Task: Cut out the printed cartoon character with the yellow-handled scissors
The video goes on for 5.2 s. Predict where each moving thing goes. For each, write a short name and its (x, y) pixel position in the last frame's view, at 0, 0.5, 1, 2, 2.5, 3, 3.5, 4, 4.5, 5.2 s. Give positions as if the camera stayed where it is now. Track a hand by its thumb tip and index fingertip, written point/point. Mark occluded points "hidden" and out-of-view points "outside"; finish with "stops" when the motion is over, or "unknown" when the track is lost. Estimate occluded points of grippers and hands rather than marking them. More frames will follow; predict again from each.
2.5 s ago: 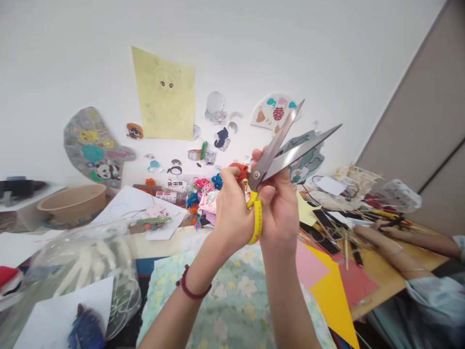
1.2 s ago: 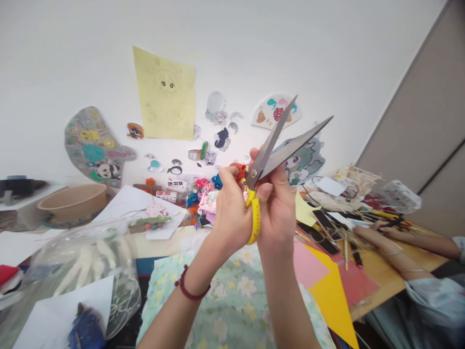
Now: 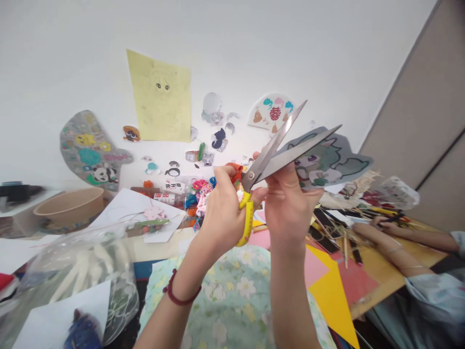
yellow and red handled scissors: (251, 176) (252, 177) (253, 177) (253, 177) (251, 176) (251, 176) (216, 150) (201, 152) (195, 153) (242, 170)
printed green cartoon character paper: (323, 160) (331, 160) (337, 161) (338, 163) (329, 159) (323, 160) (306, 157) (278, 159) (273, 160) (314, 161)
left hand: (263, 185)/(237, 178) (265, 190)/(234, 175) (264, 190)/(234, 174) (263, 189)/(234, 180) (264, 193)/(233, 173) (265, 190)/(236, 179) (244, 169)/(222, 170) (244, 178)/(215, 169) (240, 179)/(211, 165) (260, 192)/(229, 173)
right hand: (279, 159)/(288, 150) (283, 162)/(294, 156) (283, 162)/(302, 149) (289, 160)/(304, 153) (291, 159)/(304, 150) (286, 159)/(295, 149) (276, 158)/(277, 162) (254, 172)/(259, 173) (248, 176)/(251, 178) (284, 156)/(288, 149)

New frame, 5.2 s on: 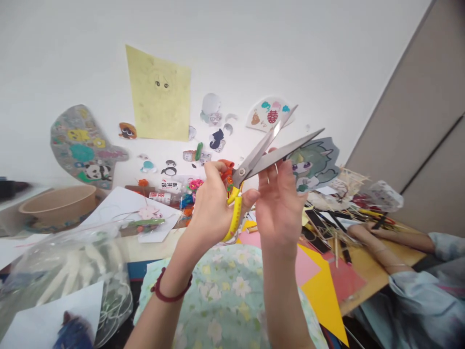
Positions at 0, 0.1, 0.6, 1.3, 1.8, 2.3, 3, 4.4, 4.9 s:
yellow and red handled scissors: (242, 172) (246, 174) (251, 176) (251, 174) (251, 175) (251, 176) (252, 179) stops
printed green cartoon character paper: (311, 165) (313, 166) (306, 169) (300, 171) (307, 170) (315, 171) (322, 171) stops
left hand: (259, 193)/(229, 174) (263, 194)/(232, 175) (262, 192)/(237, 179) (263, 191)/(237, 179) (260, 188)/(236, 179) (260, 189)/(232, 179) (264, 193)/(233, 178) (258, 194)/(231, 185) (254, 195)/(229, 188)
right hand: (283, 159)/(287, 153) (284, 159)/(285, 152) (275, 162)/(273, 151) (273, 163)/(263, 158) (276, 163)/(276, 153) (275, 165)/(294, 154) (280, 168)/(296, 159) (283, 167)/(295, 159) (282, 168)/(300, 154)

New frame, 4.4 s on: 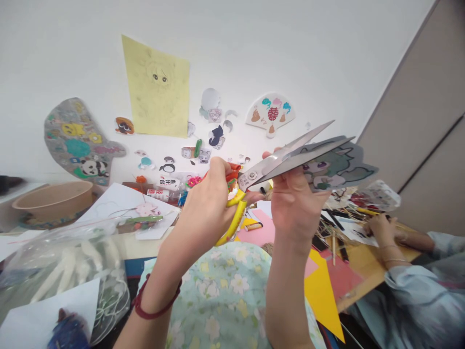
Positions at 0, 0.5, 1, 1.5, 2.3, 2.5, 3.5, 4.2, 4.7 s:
yellow and red handled scissors: (252, 176) (251, 176) (244, 171) (214, 155) (202, 149) (203, 151) (221, 164) (228, 180) (223, 176)
printed green cartoon character paper: (331, 167) (331, 166) (320, 161) (310, 160) (272, 161) (267, 161) (251, 198) (283, 174) (267, 179)
left hand: (259, 191)/(231, 181) (255, 192)/(229, 184) (247, 189)/(225, 174) (244, 167)/(215, 167) (238, 177)/(209, 167) (235, 177)/(207, 166) (225, 185)/(204, 172) (229, 198)/(209, 179) (225, 194)/(203, 176)
right hand: (287, 162)/(299, 155) (285, 164)/(304, 150) (284, 161)/(297, 153) (271, 166)/(279, 165) (247, 172)/(249, 181) (245, 174)/(248, 179) (237, 184)/(236, 183) (292, 152)/(291, 157) (271, 159)/(274, 153)

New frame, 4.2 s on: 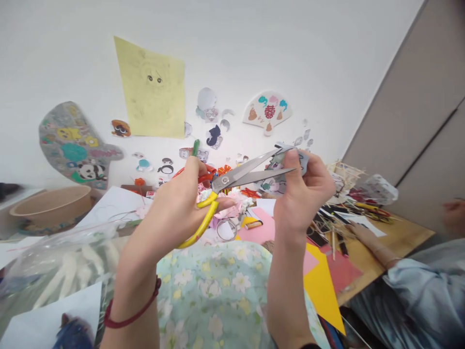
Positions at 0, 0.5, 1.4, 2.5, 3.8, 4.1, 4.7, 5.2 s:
yellow and red handled scissors: (226, 180) (220, 176) (217, 177) (223, 175) (190, 148) (192, 153) (184, 147) (177, 143)
printed green cartoon character paper: (280, 173) (264, 178) (249, 187) (251, 184) (235, 168) (233, 175) (226, 158) (218, 153)
left hand: (226, 198)/(206, 180) (222, 194)/(201, 177) (229, 193)/(198, 181) (228, 189)/(202, 182) (215, 171)/(191, 167) (214, 174)/(193, 170) (214, 170)/(187, 166) (209, 166)/(182, 163)
right hand: (288, 150)/(287, 155) (267, 158)/(270, 152) (242, 173)/(244, 166) (247, 168)/(250, 165) (225, 175)/(229, 170) (226, 184)/(234, 189) (221, 189)/(223, 183) (215, 181)/(218, 181)

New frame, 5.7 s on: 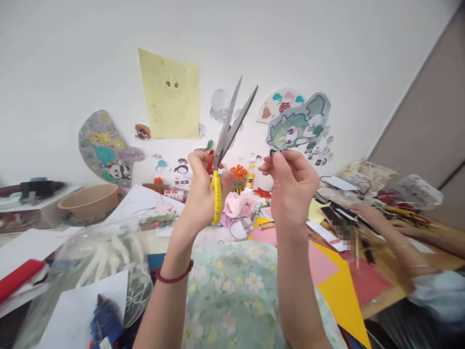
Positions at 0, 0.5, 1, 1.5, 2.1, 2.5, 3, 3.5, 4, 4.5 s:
yellow and red handled scissors: (219, 155) (256, 170) (255, 170) (255, 169) (255, 170) (253, 170) (255, 173) stops
printed green cartoon character paper: (299, 126) (325, 127) (318, 130) (319, 131) (320, 129) (322, 120) (322, 115) (321, 122) (315, 116) (326, 112)
left hand: (235, 170)/(214, 165) (267, 182)/(244, 175) (266, 180)/(240, 174) (265, 179)/(241, 175) (263, 182)/(240, 176) (260, 184)/(237, 177) (264, 187)/(238, 176) (266, 184)/(242, 181) (266, 184)/(239, 175) (265, 182)/(237, 175)
right hand: (273, 153)/(275, 157) (289, 153)/(290, 157) (279, 154)/(283, 159) (278, 156)/(283, 160) (280, 156)/(282, 159) (282, 157)/(284, 155) (287, 158)/(293, 157) (279, 159)/(280, 158) (284, 159)/(286, 156) (284, 161)/(290, 155)

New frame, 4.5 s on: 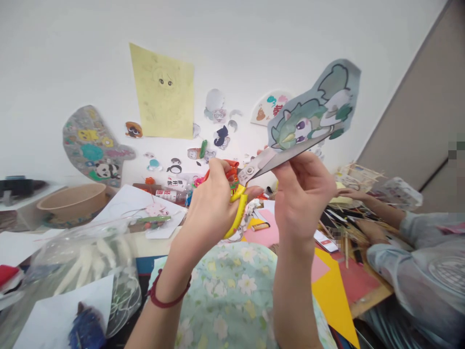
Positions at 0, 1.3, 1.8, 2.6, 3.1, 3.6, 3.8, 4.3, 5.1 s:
yellow and red handled scissors: (249, 172) (255, 179) (258, 180) (256, 179) (258, 180) (261, 184) (263, 185) (261, 184) (258, 181)
printed green cartoon character paper: (316, 112) (321, 120) (324, 122) (326, 112) (317, 117) (312, 123) (311, 126) (318, 120) (325, 110)
left hand: (257, 183)/(229, 175) (261, 190)/(236, 178) (261, 191)/(235, 180) (268, 195)/(233, 174) (266, 195)/(235, 178) (262, 196)/(237, 183) (261, 197)/(238, 184) (260, 197)/(237, 183) (260, 198)/(235, 185)
right hand: (275, 161)/(281, 155) (292, 170)/(296, 164) (296, 175)/(302, 168) (290, 170)/(298, 163) (291, 174)/(300, 167) (296, 181)/(308, 172) (297, 181)/(306, 178) (297, 175)/(305, 175) (291, 172)/(300, 167)

